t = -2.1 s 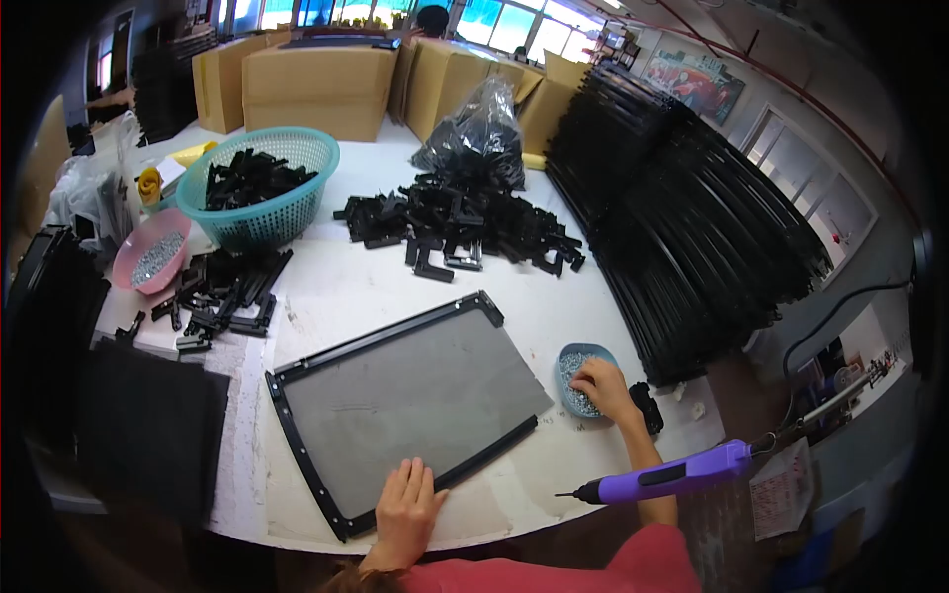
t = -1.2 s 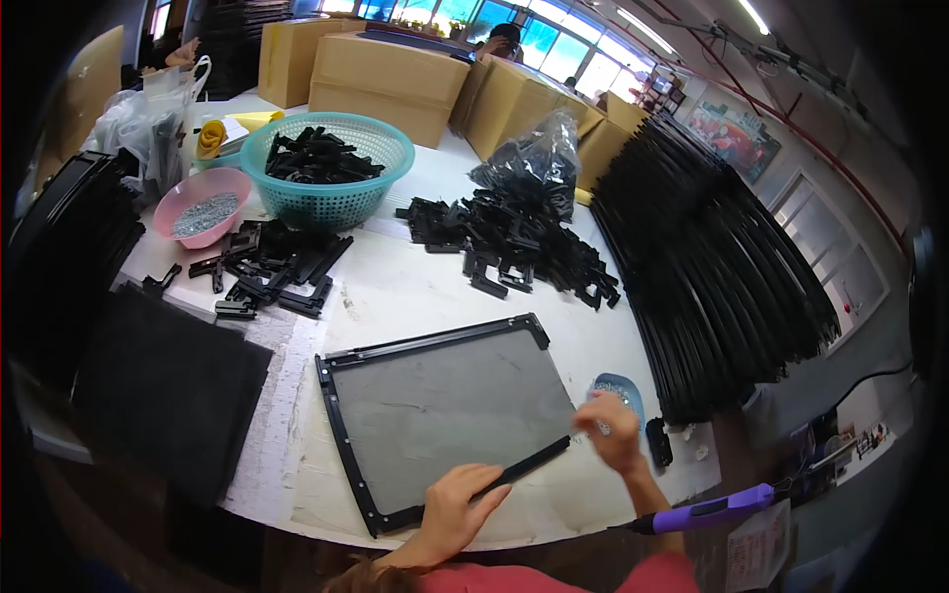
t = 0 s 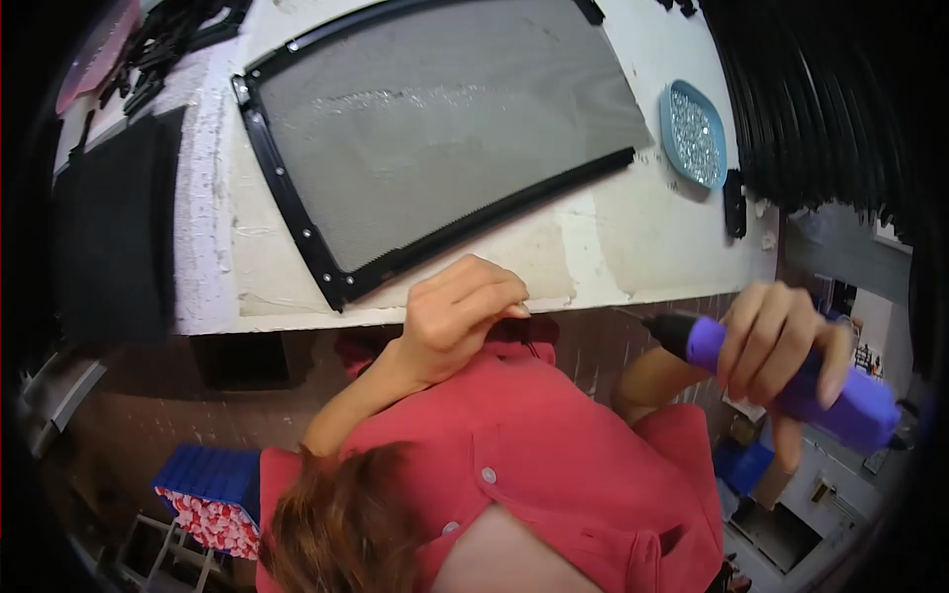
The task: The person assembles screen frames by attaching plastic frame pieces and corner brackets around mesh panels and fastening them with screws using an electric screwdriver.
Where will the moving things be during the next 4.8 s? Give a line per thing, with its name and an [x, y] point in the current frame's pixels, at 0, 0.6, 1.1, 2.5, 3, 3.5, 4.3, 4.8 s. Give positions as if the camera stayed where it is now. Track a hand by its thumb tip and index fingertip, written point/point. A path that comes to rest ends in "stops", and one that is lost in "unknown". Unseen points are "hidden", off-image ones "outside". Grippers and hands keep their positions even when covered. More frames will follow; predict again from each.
purple electric screwdriver: [786, 380] [796, 301] [815, 336] [796, 376] [694, 162] [628, 267] [817, 326] [801, 292]
small silver screw: [526, 307] [494, 272] [494, 283] [495, 307] [372, 287] [263, 360] [295, 396] hidden
left hand: [517, 304]/[518, 291] [469, 280]/[486, 271] [489, 282]/[502, 294] [494, 299]/[492, 335] [446, 261]/[370, 154] [407, 289]/[334, 189] [342, 388]/[143, 258] unknown
right hand: [775, 465]/[832, 387] [826, 432]/[770, 228] [849, 432]/[807, 337] [843, 505]/[813, 471] [822, 278]/[498, 77] [431, 466]/[303, 264] [803, 551]/[838, 453] unknown

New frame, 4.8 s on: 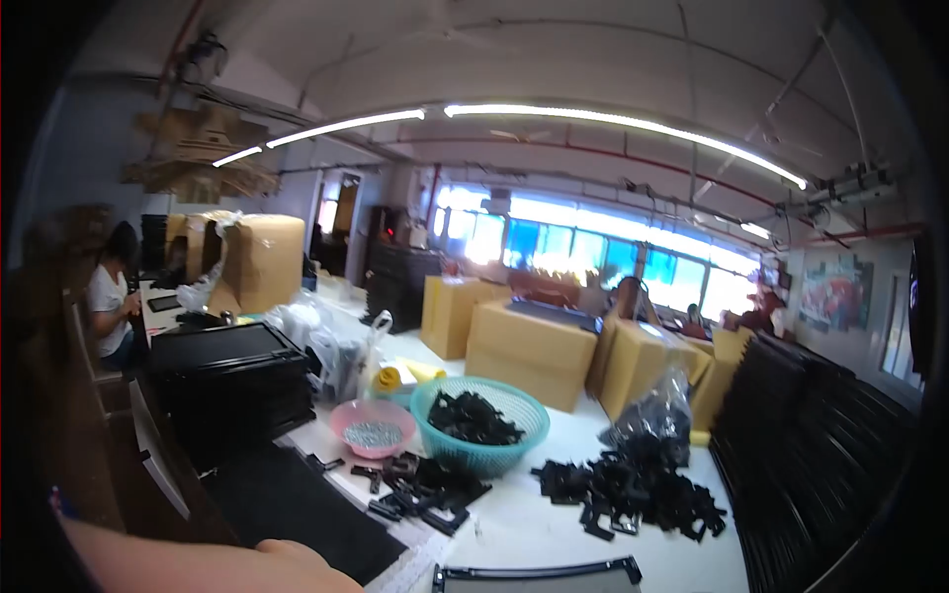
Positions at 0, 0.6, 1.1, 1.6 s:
mesh screen with black frame: [537, 583] [537, 583] [537, 583] outside

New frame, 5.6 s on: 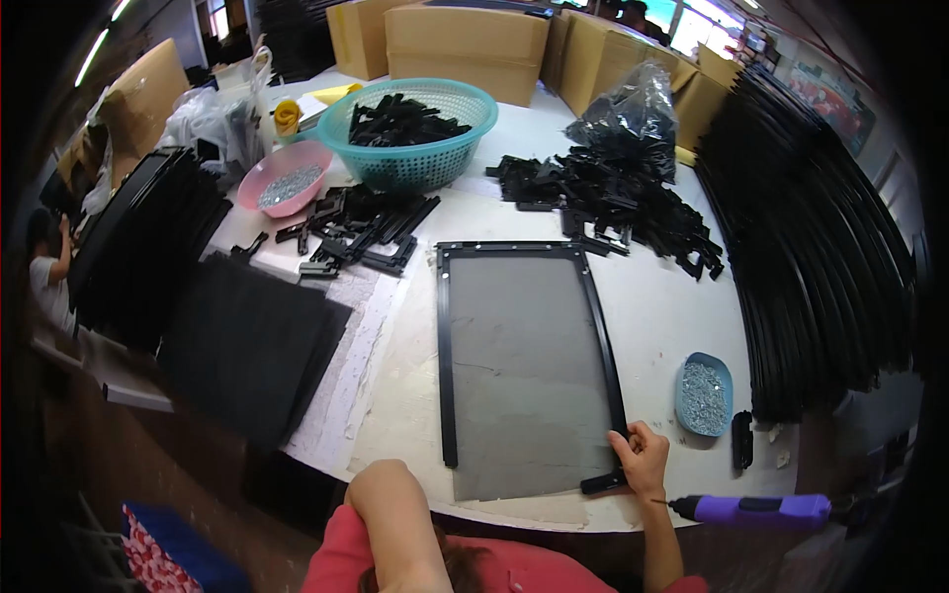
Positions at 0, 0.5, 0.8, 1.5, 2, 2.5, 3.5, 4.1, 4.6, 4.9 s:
short black plastic rail: hidden hidden [413, 219] [414, 236] [541, 304] [600, 406] [587, 408] [557, 407] [564, 404] [545, 441]
right hand: [611, 436]/[625, 438] [610, 434]/[625, 438] [610, 434]/[624, 437] [609, 430]/[625, 436] [632, 407]/[639, 396] [613, 386]/[606, 375] [605, 398]/[596, 387] [574, 430]/[563, 423] [574, 419]/[562, 420] [558, 440]/[549, 450]

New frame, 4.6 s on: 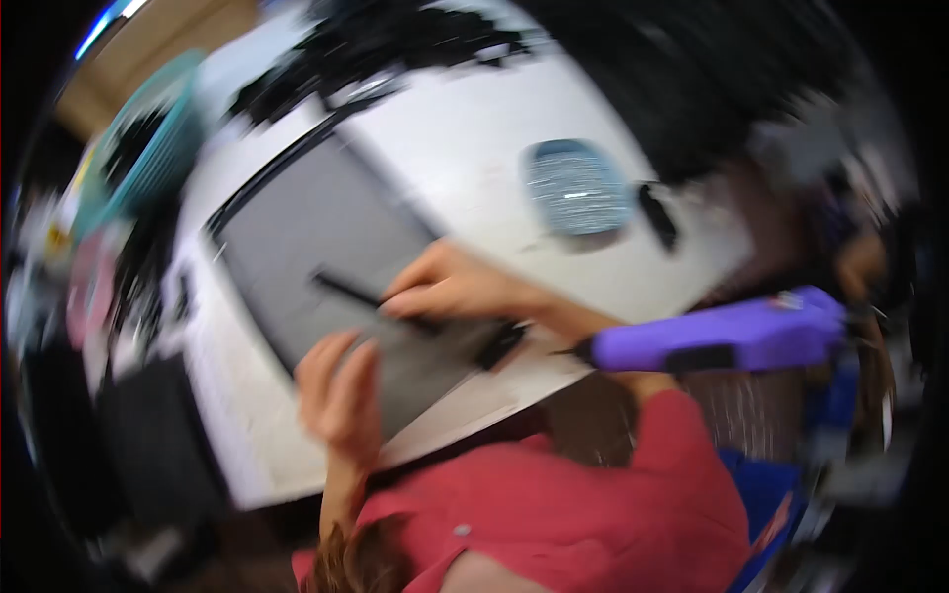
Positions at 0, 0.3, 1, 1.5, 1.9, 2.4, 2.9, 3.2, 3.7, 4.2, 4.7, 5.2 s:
mesh screen with black frame: [338, 259] [338, 259] [349, 302] [330, 334] [336, 325] [339, 324] [338, 321] [327, 323] [323, 331] [335, 319] [315, 297] [315, 292]
short black plastic rail: [374, 301] [380, 353] [409, 422] [379, 449] [380, 444] [381, 439] [384, 430] [374, 432] [385, 421] [393, 415] stops
left hand: [365, 355]/[362, 344] [382, 374]/[378, 359] [435, 434]/[428, 417] [404, 467]/[394, 448] [405, 465]/[394, 445] [391, 463]/[396, 435] [407, 441]/[403, 422] [401, 442]/[392, 432] [417, 438]/[402, 419] [410, 427]/[406, 412] [423, 417]/[412, 420] [436, 416]/[420, 407]
right hand: [392, 311]/[389, 316] [394, 343]/[399, 356] [422, 267]/[449, 252] [405, 283]/[408, 265] [406, 279]/[409, 261] [410, 278]/[411, 259] [408, 285]/[410, 256] [404, 280]/[404, 255] [396, 291]/[401, 265] [405, 284]/[410, 261] [412, 271]/[414, 250] [416, 267]/[420, 245]

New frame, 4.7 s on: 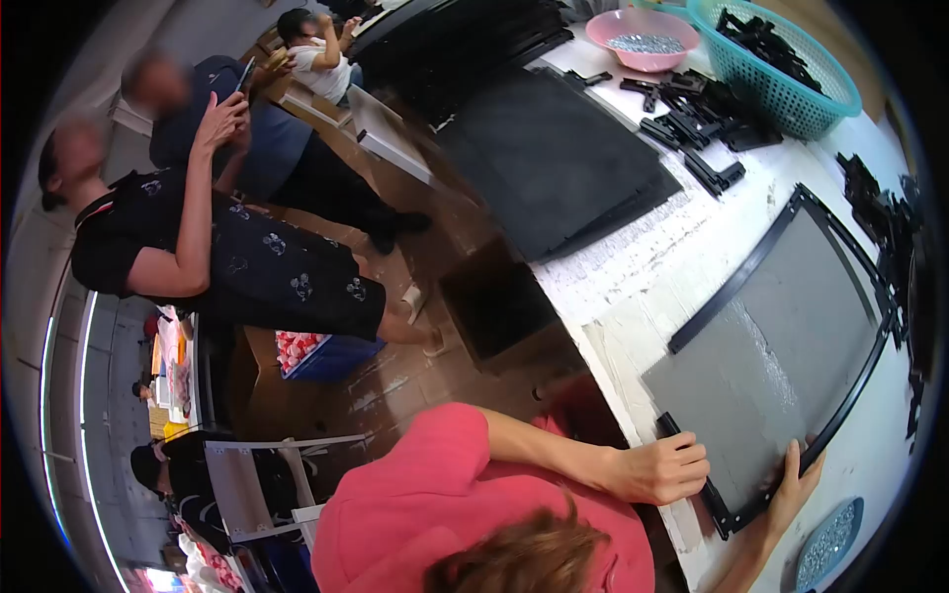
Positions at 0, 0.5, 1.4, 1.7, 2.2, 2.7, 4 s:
mesh screen with black frame: [778, 356] [782, 352] [759, 353] stops
small silver screw: hidden hidden hidden hidden [760, 530] [674, 547] [745, 502]
left hand: [688, 486]/[686, 477] [689, 498]/[698, 482] [691, 482]/[725, 469] [699, 483]/[728, 474] [760, 542]/[793, 520] [696, 546]/[699, 543] [718, 505]/[772, 451]

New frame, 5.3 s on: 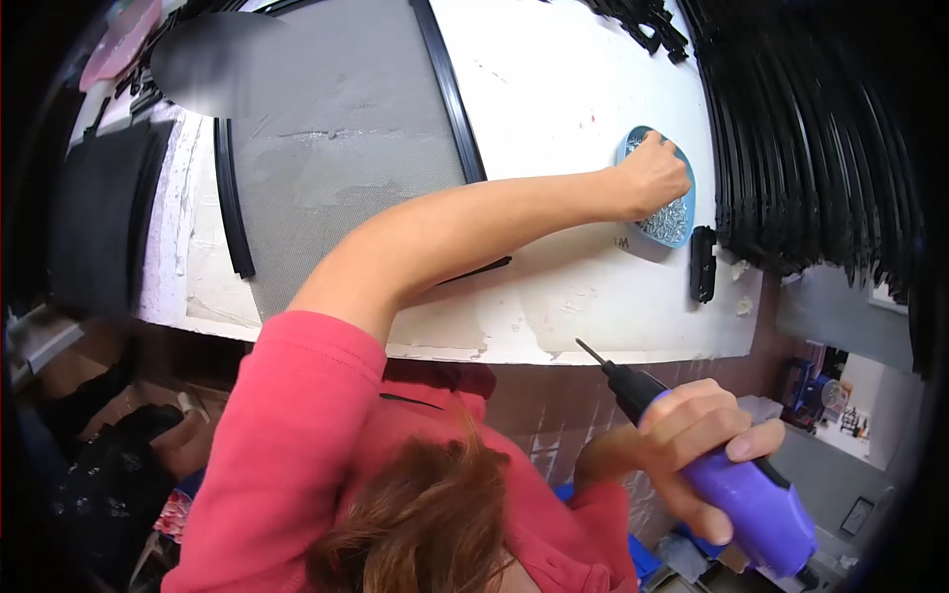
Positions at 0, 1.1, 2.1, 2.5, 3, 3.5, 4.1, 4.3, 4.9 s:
mesh screen with black frame: [348, 133] [348, 133] [348, 133] [348, 133] [348, 133] [352, 139] [279, 198] [299, 181] [325, 163]
purple electric screwdriver: [727, 477] [658, 476] [619, 330] [540, 276] [735, 404] [720, 496] stops
short black plastic rail: [472, 271] [472, 271] [472, 271] [472, 271] [472, 271] [416, 285] [456, 147] [485, 134] [518, 126]
small silver screw: hidden [428, 268] [428, 268] [428, 268] [428, 268] [446, 271] [430, 84] [463, 71] hidden
small silver screw: hidden [422, 344] [281, 314] [258, 291] [257, 304] [406, 284] hidden hidden hidden
left hand: [649, 188]/[651, 185] [379, 325]/[389, 341] [369, 314]/[334, 236] [364, 305]/[337, 242] [165, 233]/[155, 185] [240, 119]/[264, 114] [258, 289]/[293, 264] [321, 369]/[309, 311] [229, 44]/[216, 34]
right hand: [695, 555]/[742, 443] outside/[579, 517] [522, 577]/[419, 258] [254, 322]/[321, 202] outside/[616, 547] [482, 235]/[496, 145] [420, 171]/[419, 144] [447, 152]/[444, 129] [491, 123]/[505, 114]

